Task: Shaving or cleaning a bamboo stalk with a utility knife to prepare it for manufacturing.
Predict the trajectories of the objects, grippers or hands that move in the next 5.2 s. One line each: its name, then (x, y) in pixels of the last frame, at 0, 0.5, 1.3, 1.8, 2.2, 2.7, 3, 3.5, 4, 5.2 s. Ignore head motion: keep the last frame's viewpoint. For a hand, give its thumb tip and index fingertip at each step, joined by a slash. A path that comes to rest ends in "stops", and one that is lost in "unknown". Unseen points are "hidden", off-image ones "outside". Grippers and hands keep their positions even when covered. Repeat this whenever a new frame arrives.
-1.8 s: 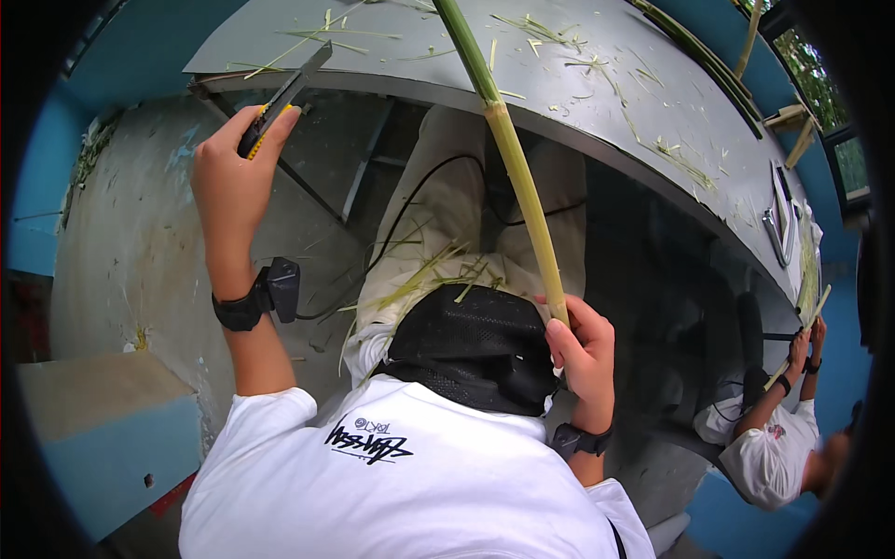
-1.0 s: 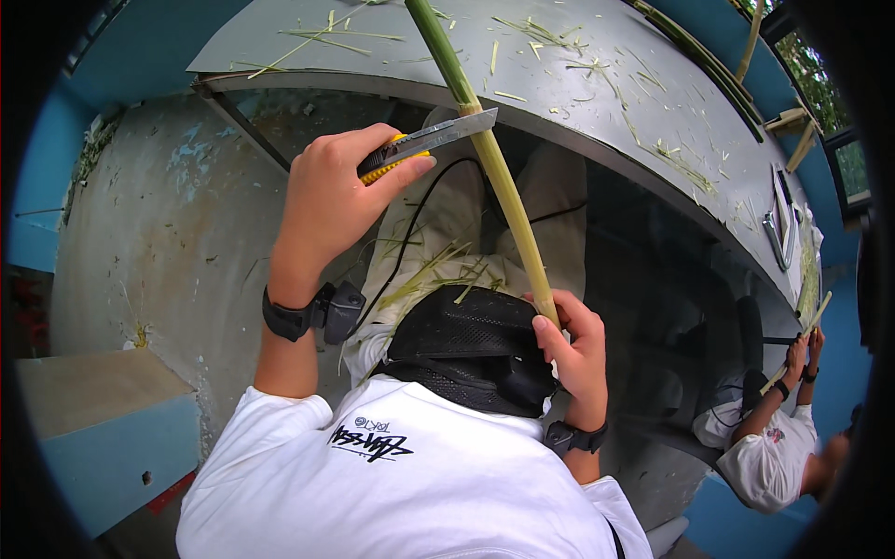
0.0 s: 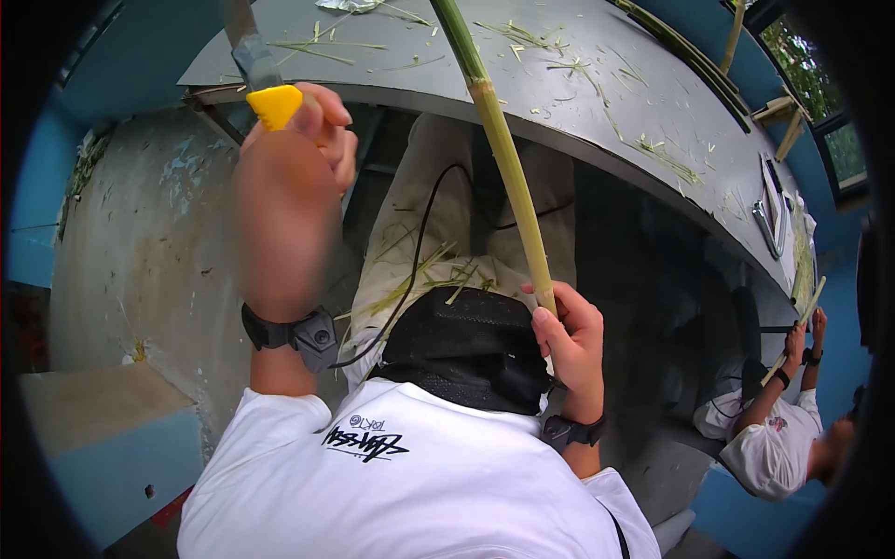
partly shaved green bamboo stalk: (502, 143) hidden hidden hidden (513, 49) (526, 152) (494, 155) (505, 157) (497, 174) (522, 200)
yellow and black utility knife: (266, 87) (481, 257) (539, 332) (537, 358) (438, 358) (476, 215) (485, 206) (514, 212) (606, 239) (599, 218)
left hand: (288, 93)/(335, 109) (531, 534)/(624, 505) outside outside outside (524, 245)/(543, 216) (524, 228)/(550, 223) (536, 204)/(541, 214) (518, 211)/(521, 139) (516, 275)/(549, 173)
right hand: (536, 310)/(526, 289) (547, 308)/(540, 294) (548, 308)/(540, 293) (546, 307)/(537, 290) (546, 308)/(534, 290) (528, 271)/(512, 247) (502, 287)/(503, 255) (497, 265)/(519, 226) (619, 249)/(589, 213) (546, 226)/(552, 228)

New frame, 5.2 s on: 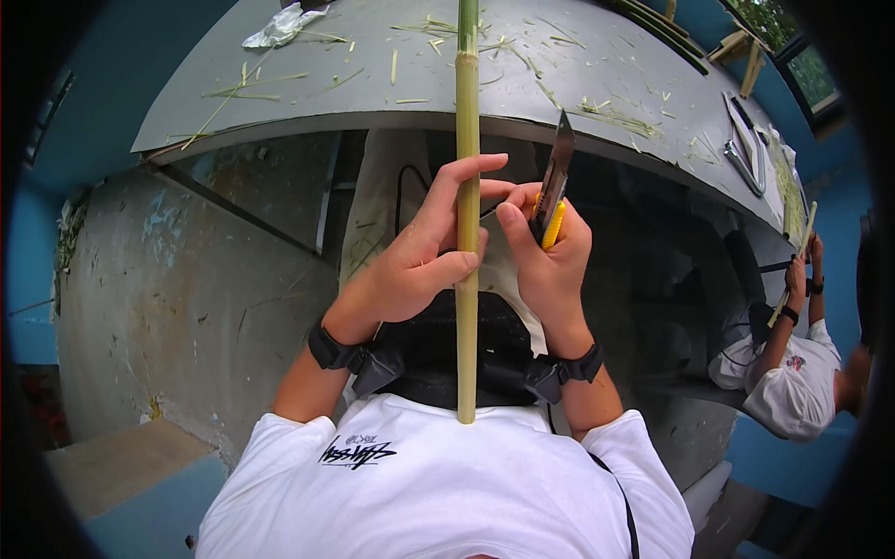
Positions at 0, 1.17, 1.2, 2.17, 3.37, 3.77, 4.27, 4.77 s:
partly shaved green bamboo stalk: (467, 189) (476, 202) stops
yellow and black utility knife: (554, 189) (678, 226) (675, 226) (533, 236) (529, 236) (632, 221) (629, 226) (529, 228)
left hand: (475, 265)/(492, 154) (489, 273)/(487, 246) (488, 272)/(486, 251) (471, 266)/(491, 255) (473, 267)/(487, 265) (469, 268)/(478, 275) (482, 276)/(468, 277) (469, 212)/(455, 217)
right hand: (500, 208)/(508, 209) (647, 201)/(645, 203) (643, 201)/(642, 203) (482, 261)/(492, 260) (482, 260)/(492, 258) (594, 208)/(595, 210) (588, 221)/(578, 221) (488, 252)/(492, 255)

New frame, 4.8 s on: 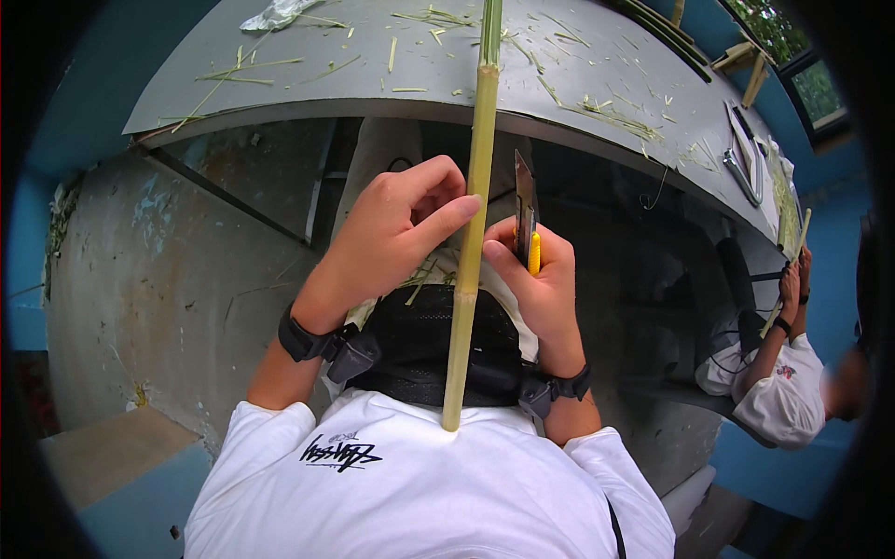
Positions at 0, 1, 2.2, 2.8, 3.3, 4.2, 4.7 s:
partly shaved green bamboo stalk: (477, 196) (481, 199) (534, 182) (468, 203) (467, 202) (444, 196) (438, 202)
yellow and black utility knife: (527, 224) (510, 230) (398, 114) (398, 173) (394, 162) (289, 132) (375, 124)
left hand: (468, 203)/(453, 208) (467, 228)/(444, 230) (408, 146)/(398, 116) (406, 193)/(386, 162) (403, 181)/(384, 151) (315, 136)/(287, 135) (406, 144)/(383, 138)
right hand: (484, 245)/(488, 249) (481, 255)/(477, 244) (531, 249)/(511, 198) (473, 294)/(475, 271) (472, 295)/(472, 272) (471, 319)/(470, 280) (465, 320)/(470, 279)

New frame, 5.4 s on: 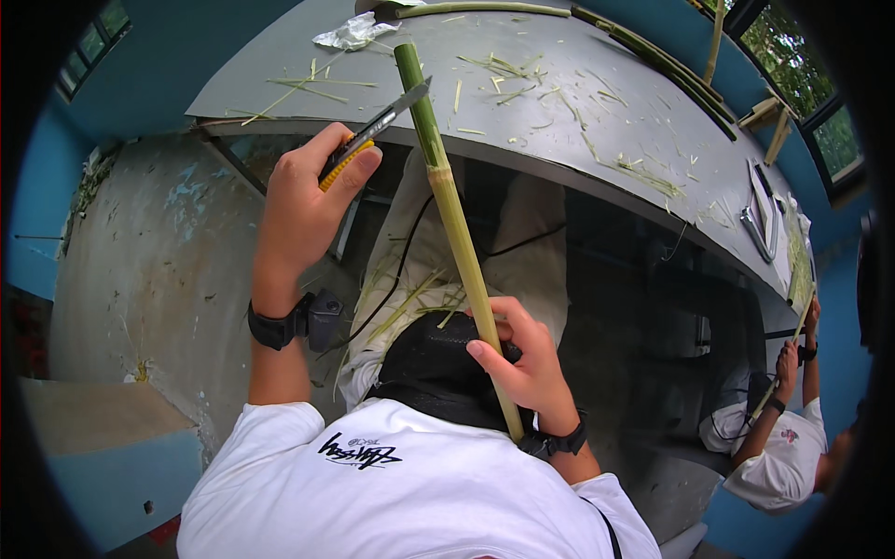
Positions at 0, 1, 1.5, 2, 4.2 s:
partly shaved green bamboo stalk: (459, 238) (458, 243) (465, 244) (432, 229) (430, 239)
yellow and black utility knife: (364, 137) (381, 191) (387, 183) (183, 108) (265, 143)
left hand: (384, 151)/(347, 164) (390, 203)/(355, 206) (398, 193)/(348, 196) (197, 100)/(185, 137) (275, 152)/(254, 168)
right hand: (469, 347)/(477, 310) (466, 341)/(472, 309) (472, 341)/(471, 294) (468, 346)/(456, 301) (465, 344)/(448, 307)

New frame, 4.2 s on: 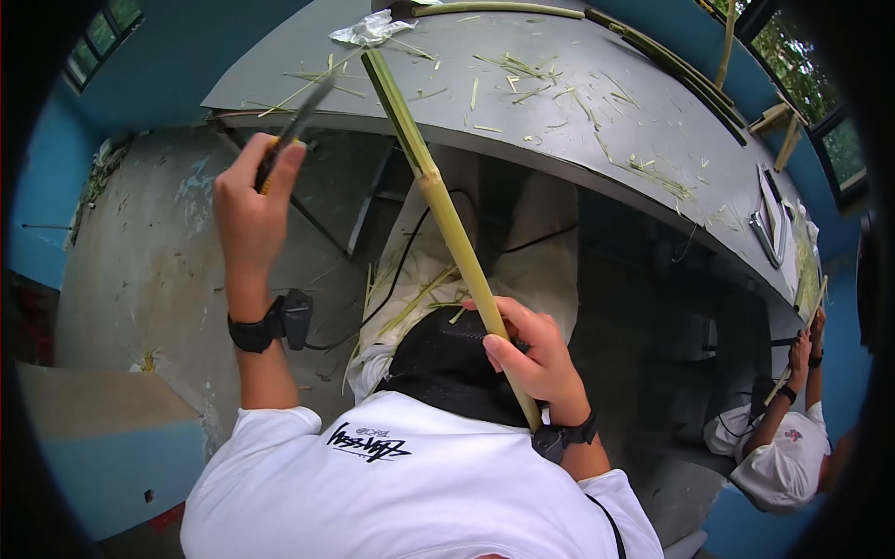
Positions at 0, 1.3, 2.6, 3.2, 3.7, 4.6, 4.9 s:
partly shaved green bamboo stalk: (453, 235) (464, 238) (458, 230) (454, 236) (456, 217) (453, 224) (455, 238)
yellow and black utility knife: (289, 134) (386, 198) (382, 189) (368, 174) (238, 79) (373, 197) (373, 187)
left hand: (301, 143)/(276, 159) (395, 215)/(367, 204) (390, 206)/(359, 196) (375, 190)/(343, 176) (261, 73)/(246, 92) (383, 214)/(354, 201) (386, 203)/(351, 197)
right hand: (486, 340)/(470, 303) (478, 346)/(480, 292) (482, 342)/(480, 294) (477, 347)/(475, 292) (484, 344)/(480, 289) stops

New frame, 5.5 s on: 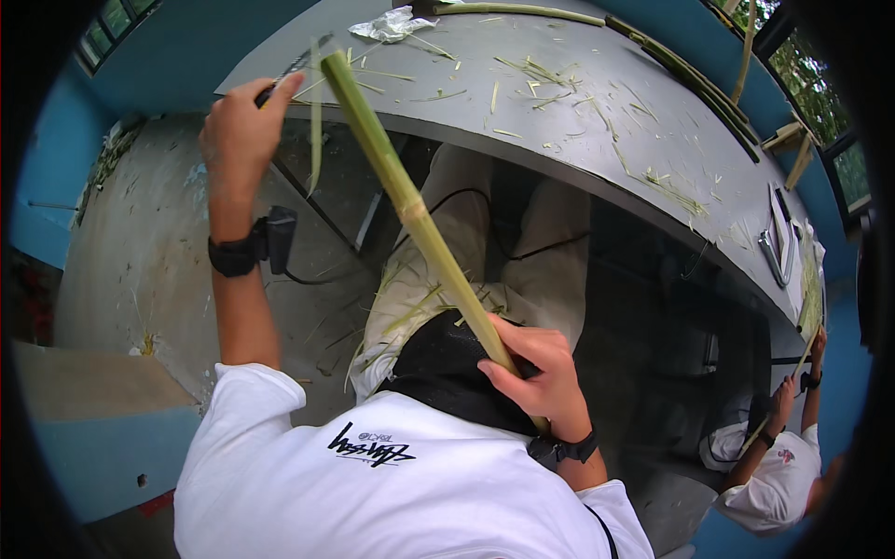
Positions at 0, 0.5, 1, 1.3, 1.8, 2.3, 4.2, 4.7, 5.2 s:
partly shaved green bamboo stalk: (431, 249) (456, 229) (459, 229) (455, 229) (425, 241) (466, 229) (390, 272) (475, 219) (473, 220)
yellow and black utility knife: (277, 87) (327, 138) (385, 195) (374, 181) (193, 108) (387, 187) (182, 108) (269, 138) (406, 211)
left hand: (308, 86)/(281, 98) (327, 149)/(308, 163) (395, 209)/(365, 204) (376, 198)/(348, 182) (211, 93)/(202, 113) (390, 202)/(363, 189) (212, 87)/(202, 109) (278, 146)/(262, 154) (419, 229)/(391, 211)
right hand: (486, 359)/(484, 305) (485, 342)/(488, 296) (487, 345)/(490, 292) (482, 348)/(487, 290) (477, 361)/(472, 306) (495, 345)/(492, 298) (480, 375)/(463, 330) (499, 327)/(502, 276) (497, 334)/(503, 278)

